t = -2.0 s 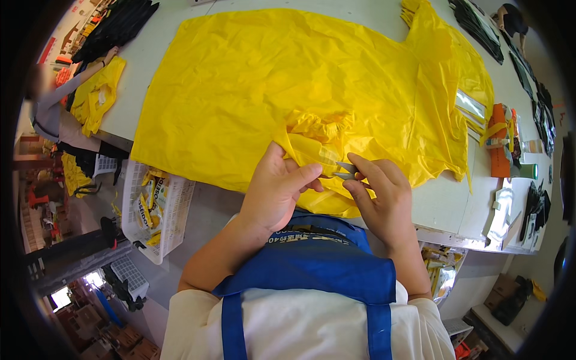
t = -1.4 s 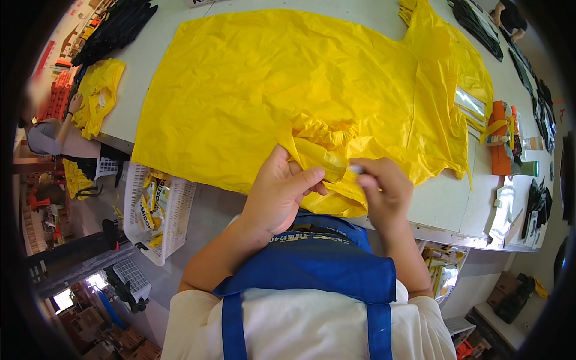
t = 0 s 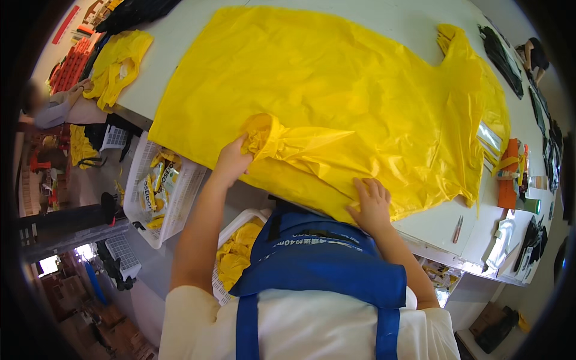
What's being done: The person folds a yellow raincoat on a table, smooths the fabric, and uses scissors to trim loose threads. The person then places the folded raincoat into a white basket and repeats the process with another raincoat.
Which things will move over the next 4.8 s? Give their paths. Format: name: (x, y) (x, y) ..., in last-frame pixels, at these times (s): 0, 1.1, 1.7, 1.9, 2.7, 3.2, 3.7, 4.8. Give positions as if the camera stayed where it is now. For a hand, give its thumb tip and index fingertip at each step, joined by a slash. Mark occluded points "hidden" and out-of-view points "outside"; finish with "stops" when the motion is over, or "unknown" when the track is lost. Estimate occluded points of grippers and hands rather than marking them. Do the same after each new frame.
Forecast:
yellow raincoat: (324, 112) (313, 114) (303, 119) (311, 103) (337, 111) (364, 116) (382, 135) (355, 127)
left hand: (253, 154)/(253, 141) (221, 140)/(215, 120) (169, 143)/(164, 136) (182, 90)/(180, 87) (327, 164)/(323, 155) (354, 155)/(361, 130) (336, 160)/(346, 135) (417, 126)/(423, 114)
right hand: (354, 200)/(358, 177) (400, 194)/(415, 178) (403, 237)/(403, 231) (442, 171)/(445, 169) (419, 135)/(423, 136) (450, 193)/(451, 195) (458, 227)/(458, 220) (472, 88)/(476, 91)

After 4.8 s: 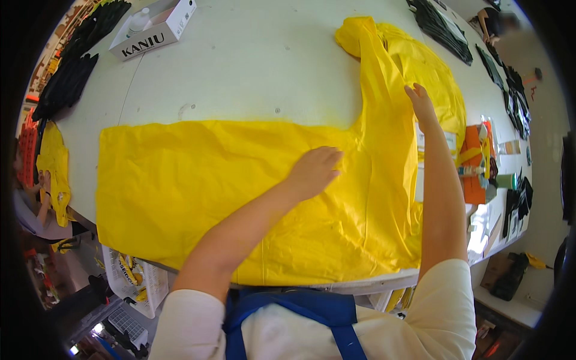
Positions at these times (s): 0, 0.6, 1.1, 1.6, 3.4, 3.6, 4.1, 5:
yellow raincoat: (265, 193) (259, 194) (267, 201) (284, 201) (282, 202) (281, 200) (282, 197) (240, 199)
small metal thread snips: hidden hidden hidden hidden (354, 138) (340, 137) (351, 128) (392, 140)
left hand: (336, 173)/(340, 154) (358, 180)/(361, 166) (250, 176)/(250, 164) (329, 134)/(331, 126) (324, 137)/(321, 136) (325, 137)/(322, 136) (329, 135)/(325, 132) (192, 152)/(178, 144)
right hand: (404, 89)/(412, 87) (285, 164)/(272, 155) (406, 201)/(406, 193) (439, 224)/(445, 214) (366, 146)/(365, 135) (353, 140)/(349, 129) (359, 137)/(361, 123) (364, 200)/(364, 182)

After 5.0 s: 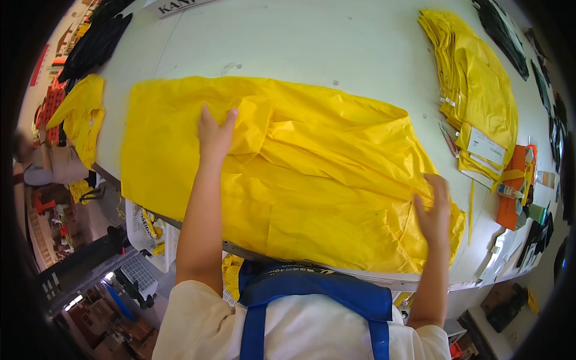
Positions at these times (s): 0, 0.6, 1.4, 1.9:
yellow raincoat: (288, 171) (250, 190) (268, 205) (280, 173)
left hand: (240, 111)/(224, 100) (280, 222)/(277, 181) (336, 272)/(348, 272) (212, 141)/(221, 126)
right hand: (414, 199)/(419, 180) (347, 232)/(345, 192) (364, 207)/(376, 200) (383, 138)/(393, 120)

